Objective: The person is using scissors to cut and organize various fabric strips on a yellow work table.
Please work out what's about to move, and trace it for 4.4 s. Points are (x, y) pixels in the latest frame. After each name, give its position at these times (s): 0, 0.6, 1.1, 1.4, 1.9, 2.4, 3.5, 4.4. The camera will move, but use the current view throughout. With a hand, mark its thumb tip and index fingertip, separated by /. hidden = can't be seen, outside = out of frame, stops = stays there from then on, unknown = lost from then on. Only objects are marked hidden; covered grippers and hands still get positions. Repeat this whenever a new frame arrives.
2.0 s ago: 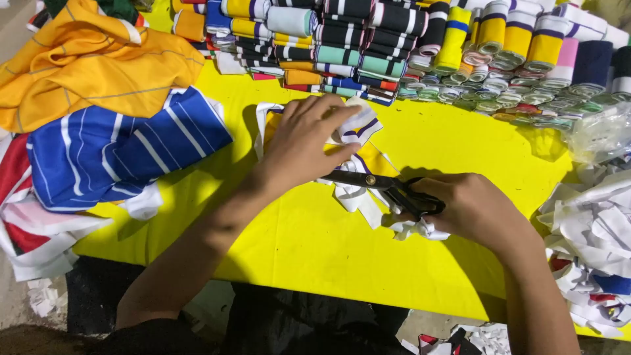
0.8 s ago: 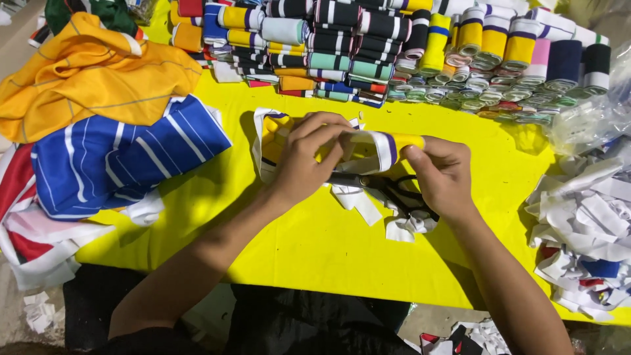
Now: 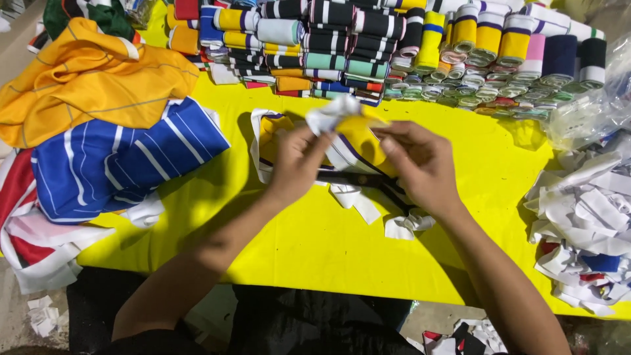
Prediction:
yellow fabric strip with purple and white stripes: (357, 138) (389, 137) (374, 145) (368, 146) (354, 138) (359, 137) (372, 153) (367, 152)
left hand: (334, 136)/(342, 148) (355, 143)/(361, 131) (359, 164)/(358, 149) (357, 178)/(348, 155) (362, 155)/(344, 118) (360, 165)/(340, 115) (364, 167)/(361, 157) (359, 154)/(357, 162)
right hand: (380, 139)/(373, 128) (411, 140)/(389, 114) (372, 170)/(369, 122) (373, 181)/(364, 147) (363, 167)/(371, 165) (370, 158)/(367, 173) (387, 153)/(391, 145) (375, 160)/(380, 130)

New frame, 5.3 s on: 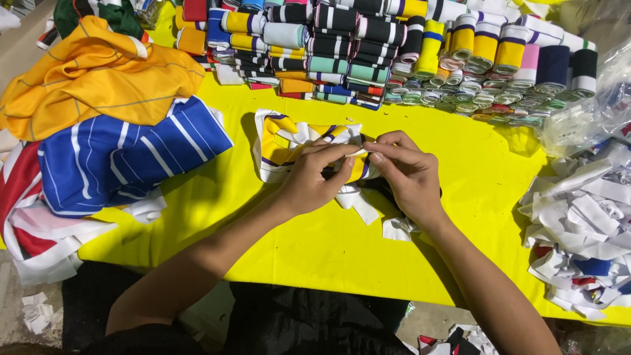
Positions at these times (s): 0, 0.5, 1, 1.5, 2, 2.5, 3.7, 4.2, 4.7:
yellow fabric strip with purple and white stripes: (359, 164) (360, 165) (359, 163) (358, 165) (366, 171) (395, 141) (402, 127) (399, 126) (380, 163)
left hand: (355, 158)/(367, 154) (354, 157)/(369, 147) (350, 154)/(366, 146) (357, 155)/(371, 146) (359, 167)/(369, 161) (369, 170)/(361, 151) (340, 147)/(324, 146) (333, 141)/(309, 121) (328, 217)/(333, 223)
right hand: (371, 156)/(366, 142) (370, 157)/(377, 130) (371, 159)/(373, 140) (374, 157)/(371, 153) (383, 157)/(378, 163) (438, 130)/(427, 133) (489, 112)/(476, 104) (497, 110)/(486, 112) (435, 127)/(428, 126)

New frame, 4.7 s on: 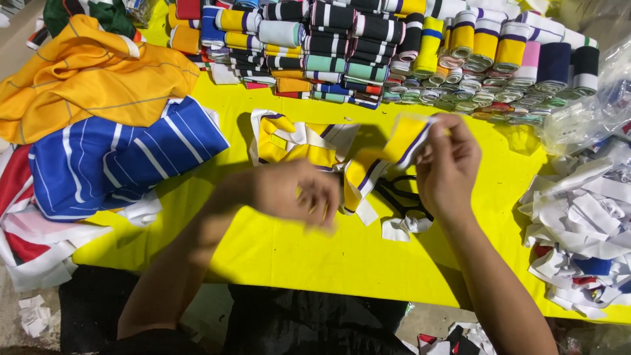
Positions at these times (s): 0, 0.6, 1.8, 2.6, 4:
yellow fabric strip with purple and white stripes: (380, 163) (358, 174) (342, 142) (348, 154) (345, 169)
left hand: (327, 218)/(332, 225) (358, 154)/(365, 153) (344, 75)/(346, 76) (352, 91)/(358, 90) (353, 112)/(352, 103)
right hand: (434, 126)/(428, 125) (384, 151)/(375, 151) (324, 234)/(328, 233) (326, 251)/(335, 256) (368, 111)/(366, 109)

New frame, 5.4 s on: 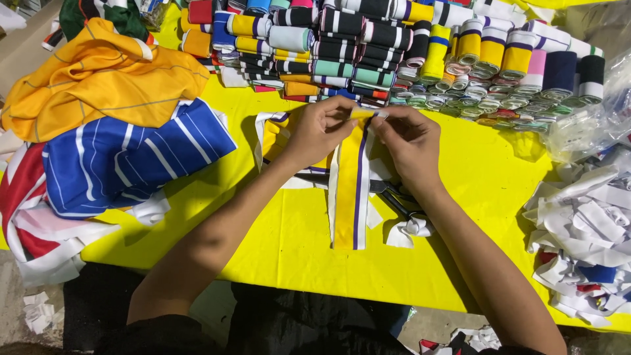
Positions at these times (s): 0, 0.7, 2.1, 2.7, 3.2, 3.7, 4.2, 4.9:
yellow fabric strip with purple and white stripes: (350, 177) (352, 174) (348, 169) (348, 170) (349, 171) (350, 171) (348, 170) (350, 164)
left hand: (356, 123)/(362, 110) (349, 123)/(361, 119) (346, 115)/(355, 109) (357, 125)/(362, 98) (354, 125)/(360, 106) (347, 127)/(359, 122) (351, 125)/(360, 104) (359, 135)/(366, 111)
right hand: (371, 120)/(375, 111) (371, 129)/(370, 115) (377, 132)/(364, 120) (369, 125)/(368, 119) (366, 127)/(368, 116) (370, 126)/(368, 114) (369, 133)/(362, 117) (366, 133)/(369, 119)

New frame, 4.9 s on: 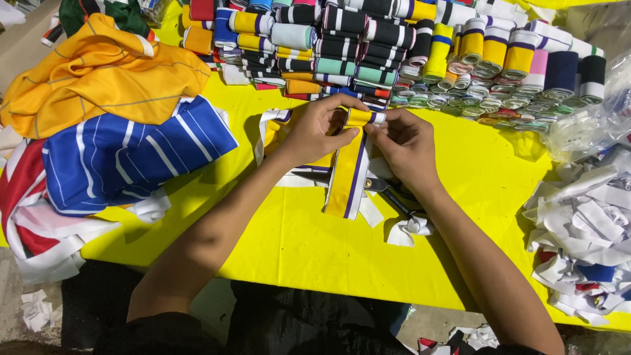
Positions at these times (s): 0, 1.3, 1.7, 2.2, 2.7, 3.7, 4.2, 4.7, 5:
yellow fabric strip with purple and white stripes: (351, 162) (351, 157) (350, 154) (355, 147) (354, 145) (354, 141) (356, 139) stops
left hand: (360, 133)/(368, 110) (360, 131)/(365, 107) (356, 128)/(363, 110) (353, 123)/(364, 110) (356, 122)/(365, 105) (359, 129)/(362, 106) (350, 125)/(365, 114) (355, 125)/(365, 103) (360, 131)/(364, 112)
right hand: (367, 131)/(371, 117) (371, 126)/(376, 104) (366, 133)/(368, 117) (373, 124)/(372, 111) (377, 129)/(368, 115) (369, 129)/(369, 113) (376, 125)/(370, 112) (372, 131)/(368, 116) (375, 124)/(376, 103)

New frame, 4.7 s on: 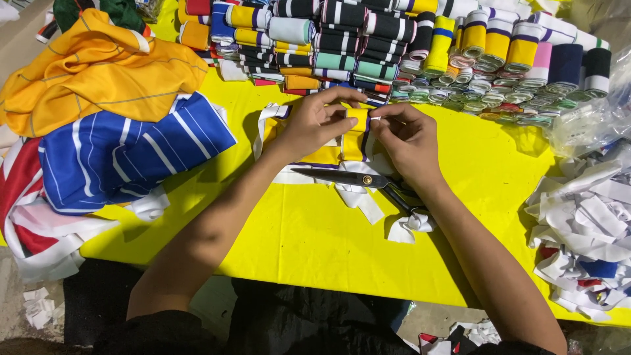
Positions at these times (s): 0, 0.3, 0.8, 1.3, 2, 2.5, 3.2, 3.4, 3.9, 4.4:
yellow fabric strip with purple and white stripes: (357, 134) (360, 133) (361, 128) (360, 127) (365, 123) (364, 121) (361, 119) (358, 124) (371, 114) (428, 65)
left hand: (356, 122)/(366, 99) (362, 128)/(365, 108) (360, 124)/(366, 103) (350, 121)/(363, 112) (361, 126)/(366, 103) (355, 120)/(362, 111) (360, 130)/(366, 102) (358, 133)/(364, 111) (361, 123)/(365, 105) (423, 50)/(419, 48)
right hand: (373, 127)/(370, 112) (376, 120)/(377, 98) (371, 126)/(373, 110) (383, 124)/(371, 112) (371, 123)/(376, 100) (370, 128)/(371, 109) (366, 129)/(373, 103) (364, 132)/(367, 113) (378, 126)/(382, 113) (414, 95)/(443, 71)

